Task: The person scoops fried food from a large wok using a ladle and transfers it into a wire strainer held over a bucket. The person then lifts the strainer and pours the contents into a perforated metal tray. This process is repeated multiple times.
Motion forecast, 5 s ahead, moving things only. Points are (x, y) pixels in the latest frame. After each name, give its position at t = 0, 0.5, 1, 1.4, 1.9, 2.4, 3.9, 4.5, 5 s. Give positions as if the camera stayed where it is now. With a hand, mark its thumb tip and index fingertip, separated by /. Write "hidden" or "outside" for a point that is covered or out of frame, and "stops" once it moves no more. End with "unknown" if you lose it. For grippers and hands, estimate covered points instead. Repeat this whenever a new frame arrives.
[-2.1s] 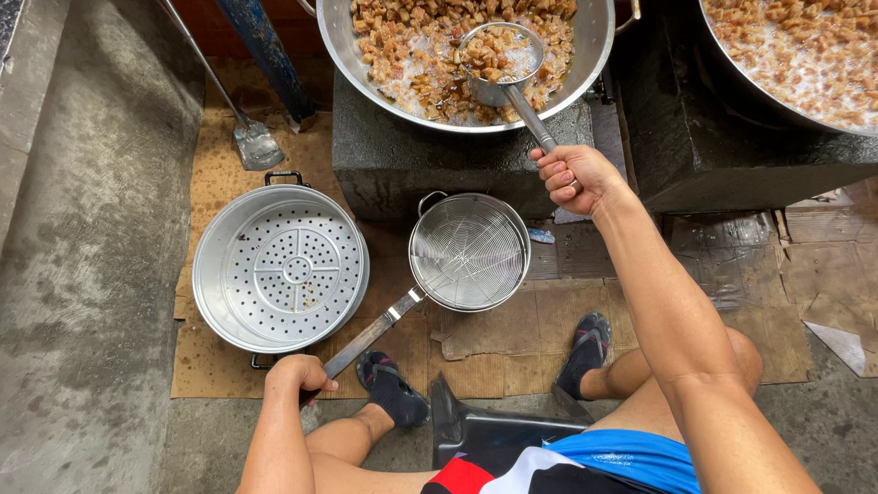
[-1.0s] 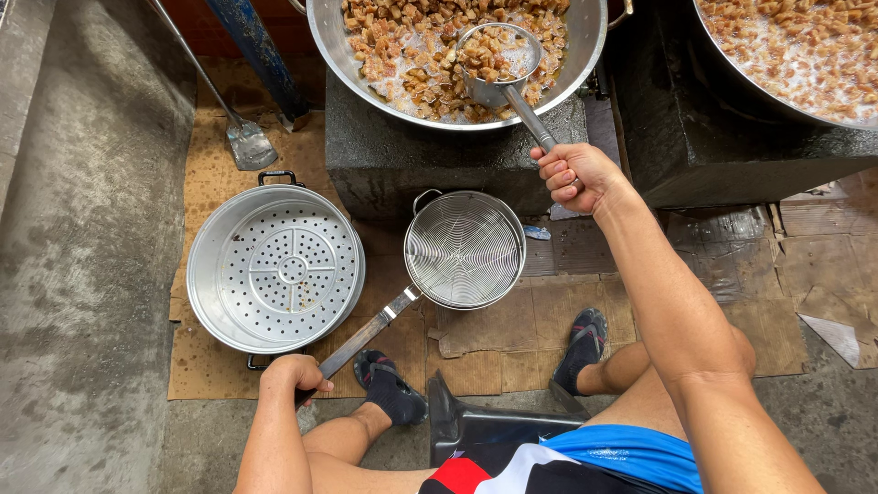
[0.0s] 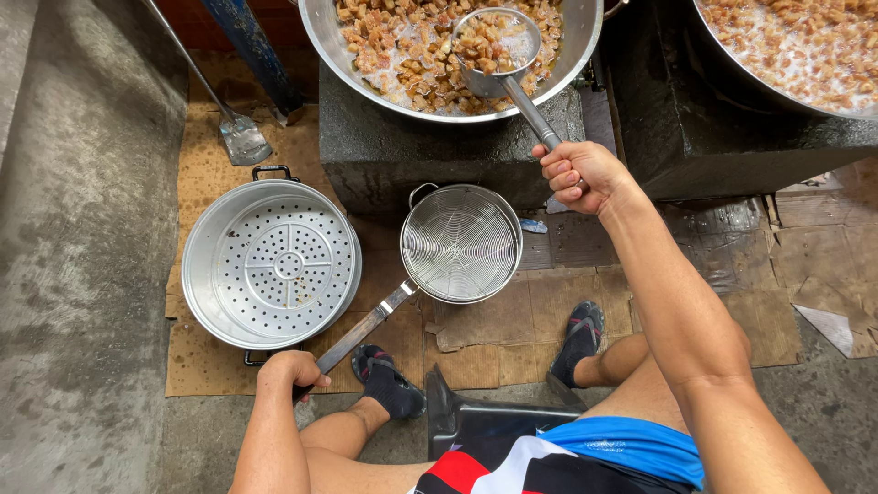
steel ladle: (502, 69) (501, 73) (517, 117) (499, 229) (499, 248) (498, 225) (567, 15) (475, 50) (454, 44)
left hand: (328, 381)/(316, 384) (328, 382)/(315, 384) (329, 380)/(314, 388) (331, 377)/(314, 387) (329, 221)/(337, 210) (343, 166)/(346, 164) (327, 213)/(331, 206) (318, 219)/(323, 210) (327, 207)/(331, 198)
right hand: (548, 159)/(543, 152) (548, 159)/(541, 153) (614, 253)/(592, 243) (562, 328)/(552, 318) (534, 335)/(534, 325) (563, 344)/(559, 299) (577, 101)/(601, 63) (493, 116)/(487, 113) (485, 89)/(489, 91)

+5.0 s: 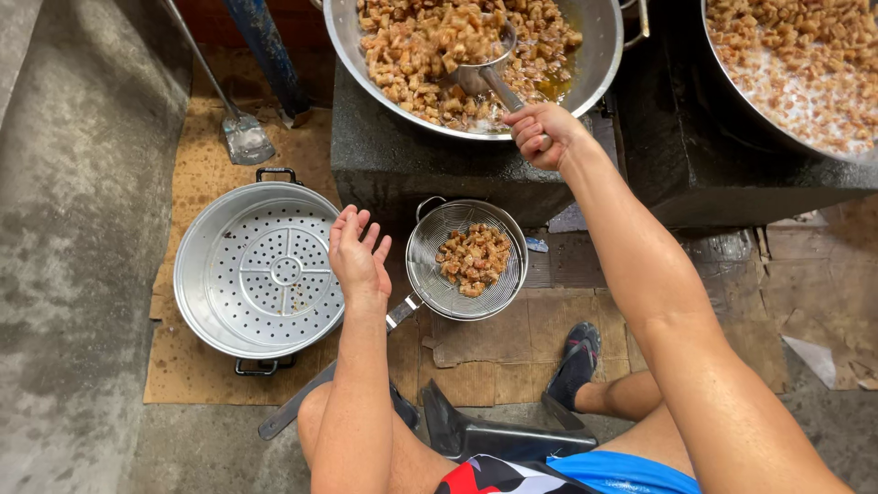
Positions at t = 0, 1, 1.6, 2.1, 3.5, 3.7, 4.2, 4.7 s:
steel ladle: (487, 69) (533, 212) (522, 271) (502, 247) (625, 45) (580, 48) (548, 77) (484, 74)
right hand: (513, 114)/(517, 116) (623, 338)/(600, 324) (560, 364)/(560, 355) (556, 359)/(562, 329) (612, 82)/(637, 65) (587, 108)/(612, 67) (561, 143)/(567, 141) (515, 109)/(511, 114)

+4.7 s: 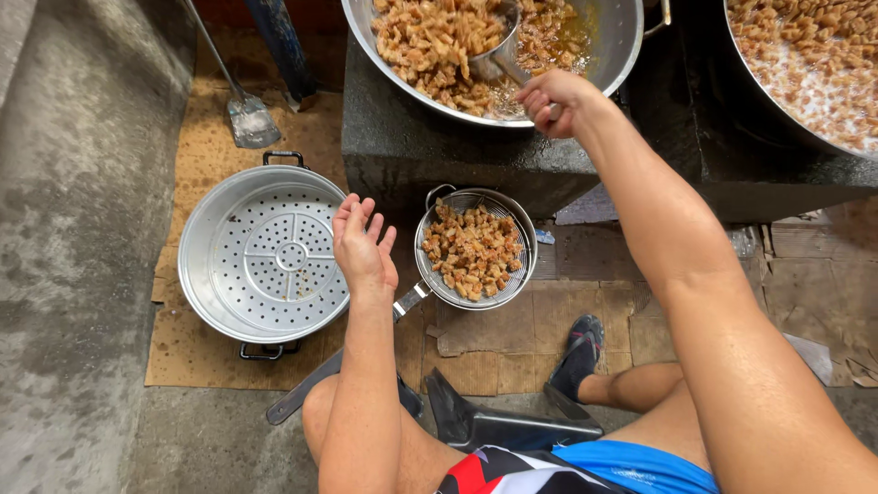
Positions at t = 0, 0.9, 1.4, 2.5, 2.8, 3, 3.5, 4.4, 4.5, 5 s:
steel ladle: (494, 58) (575, 138) (532, 261) (516, 243) (504, 246) (499, 249) (520, 225) (586, 72) (624, 53) (557, 55)
left hand: (355, 207)/(354, 198) (357, 206)/(357, 199) (375, 235)/(366, 231) (357, 336)/(356, 320) (353, 351)/(358, 333) (355, 341)/(357, 337) (357, 334)/(358, 334) (396, 293)/(376, 296) (396, 288)/(376, 291) (386, 288)/(368, 290)
right hand: (524, 96)/(520, 100) (667, 279)/(647, 268) (583, 360)/(579, 354) (565, 358)/(568, 339) (562, 363)/(566, 348) (570, 361)/(566, 335) (566, 339)/(573, 317) (653, 171)/(639, 180) (625, 94)/(642, 98) (581, 117)/(595, 113)

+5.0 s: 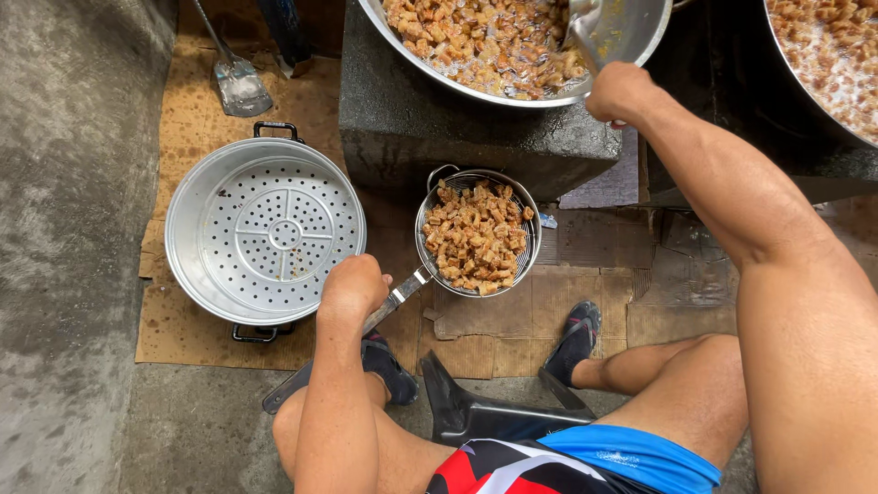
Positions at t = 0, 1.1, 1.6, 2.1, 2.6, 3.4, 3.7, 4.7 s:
steel ladle: (583, 30) (553, 64) (578, 197) (547, 246) (558, 224) (528, 227) (515, 231) (541, 218)
left hand: (389, 280)/(369, 281) (387, 273)/(367, 273) (359, 312)/(349, 306) (351, 329)/(343, 322) (349, 335)/(345, 325) stops
right hand: (604, 102)/(618, 98) (608, 158)/(611, 159) (666, 347)/(651, 335) (592, 350)/(591, 344) (596, 329)/(604, 317) (582, 352)/(589, 332) (579, 355)/(585, 335) (587, 340)/(597, 317)

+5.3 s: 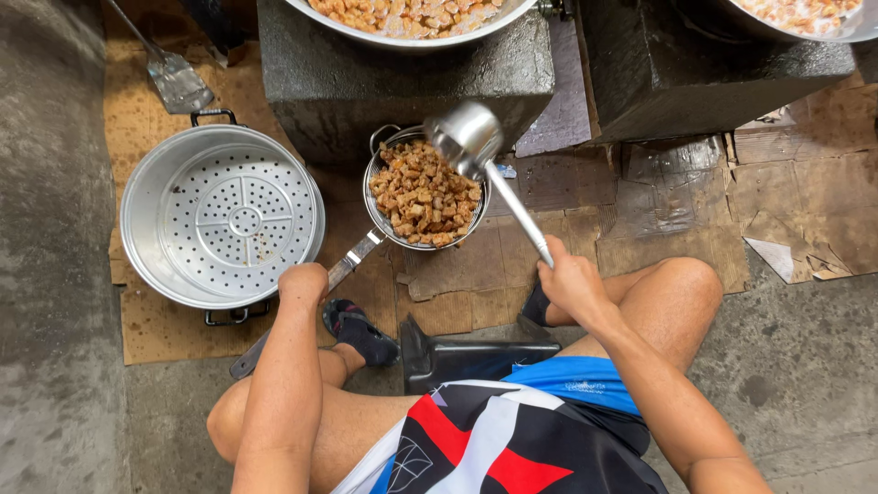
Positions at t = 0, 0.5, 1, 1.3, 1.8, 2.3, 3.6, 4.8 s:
steel ladle: (475, 151) (496, 162) (560, 22) outside outside outside outside outside
long-handled wire strainer: (416, 199) (418, 195) (413, 186) (411, 192) (407, 190) (411, 193) (406, 179) (407, 185)
left hand: (314, 293)/(315, 284) (316, 297)/(316, 287) (319, 289)/(317, 287) (325, 290)/(321, 290) (328, 290)/(323, 293) (325, 294)/(323, 291) (357, 273)/(339, 261) (358, 277)/(349, 271)
right hand: (540, 262)/(544, 236) (574, 272)/(551, 267) (569, 78)/(568, 82) (565, 11)/outside (524, 51)/(516, 47) (485, 46)/(498, 53) (367, 241)/(365, 248) (356, 245)/(356, 250)

